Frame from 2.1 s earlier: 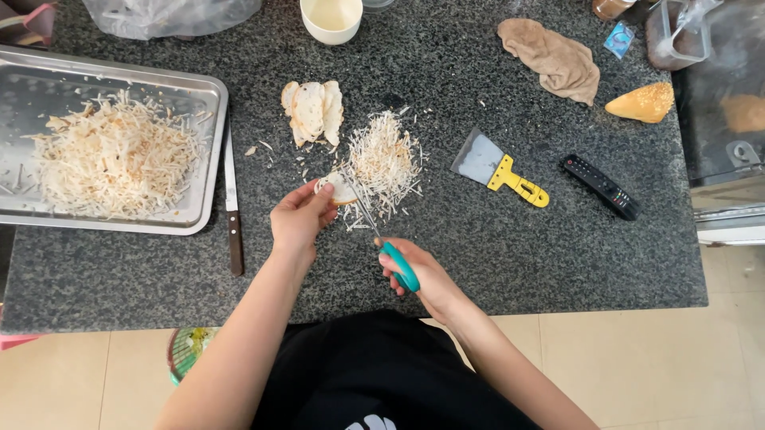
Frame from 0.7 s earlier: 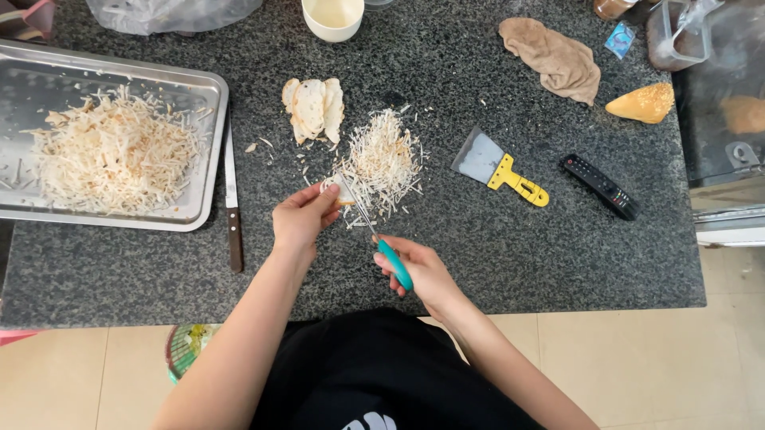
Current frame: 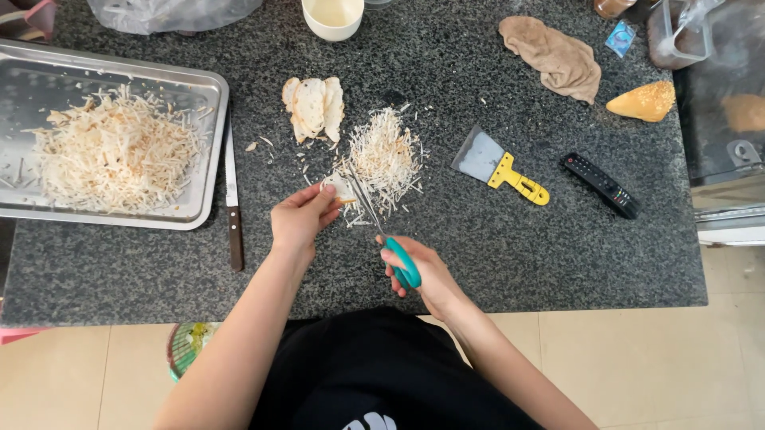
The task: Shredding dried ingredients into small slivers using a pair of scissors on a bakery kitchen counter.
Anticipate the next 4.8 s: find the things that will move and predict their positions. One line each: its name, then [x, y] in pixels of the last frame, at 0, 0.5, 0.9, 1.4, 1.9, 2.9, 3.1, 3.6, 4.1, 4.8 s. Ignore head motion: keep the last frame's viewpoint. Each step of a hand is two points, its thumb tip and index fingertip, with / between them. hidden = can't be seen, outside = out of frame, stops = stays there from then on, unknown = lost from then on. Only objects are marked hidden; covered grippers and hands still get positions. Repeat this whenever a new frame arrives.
right hand: [382, 253]/[381, 241] [374, 255]/[376, 243] [375, 258]/[379, 245] [373, 264]/[375, 247] [375, 259]/[375, 248] [372, 263]/[375, 247] [374, 259]/[376, 247] [374, 261]/[374, 248] [375, 259]/[374, 247] [370, 266]/[374, 245]

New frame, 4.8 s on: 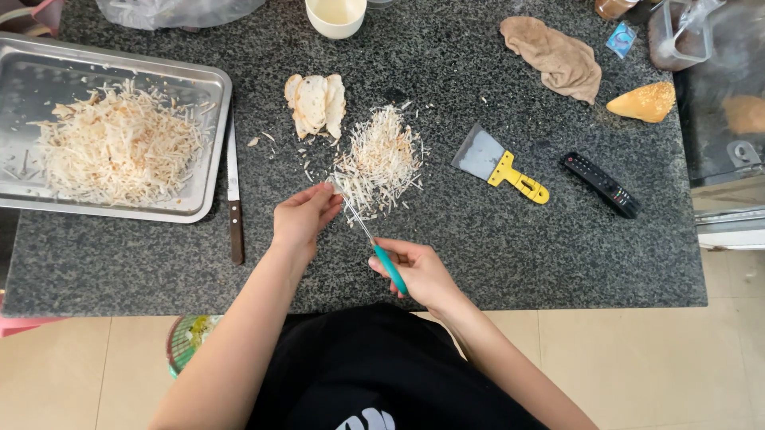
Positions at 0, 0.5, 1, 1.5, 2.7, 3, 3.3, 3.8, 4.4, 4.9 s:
teal-handled scissors: [373, 242] [374, 241] [373, 243] [372, 247] [432, 219] [430, 219] [427, 218] [402, 214] [386, 221] [385, 221]
thin dried bread slice: [313, 102] [313, 102] [313, 102] [313, 102] [313, 102] [311, 89] [316, 90] [333, 150] [335, 163] [335, 164]
left hand: [328, 185]/[325, 188] [331, 185]/[328, 189] [331, 189]/[326, 190] [330, 192]/[326, 192] [311, 114]/[287, 119] [318, 117]/[282, 107] [317, 112]/[307, 109] [306, 159]/[302, 158] [313, 171]/[306, 171] [314, 170]/[304, 172]
right hand: [371, 264]/[376, 244] [371, 262]/[375, 243] [371, 266]/[374, 245] [369, 270]/[374, 245] [423, 237]/[434, 219] [421, 236]/[432, 219] [419, 233]/[430, 219] [401, 229]/[399, 215] [385, 243]/[385, 225] [382, 241]/[384, 226]

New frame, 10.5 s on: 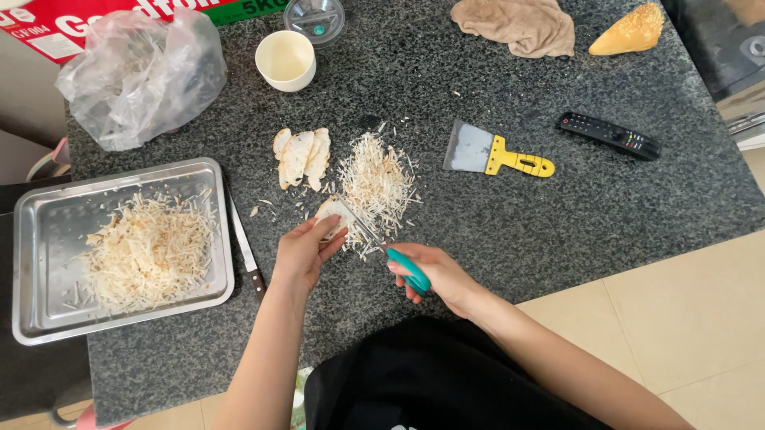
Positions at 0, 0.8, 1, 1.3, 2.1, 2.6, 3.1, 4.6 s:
left hand: [335, 217]/[325, 222] [323, 206]/[327, 217] [315, 207]/[321, 217] [321, 207]/[325, 217] [324, 209]/[327, 218] [326, 210]/[328, 218] [319, 207]/[320, 217] [332, 212]/[324, 211]

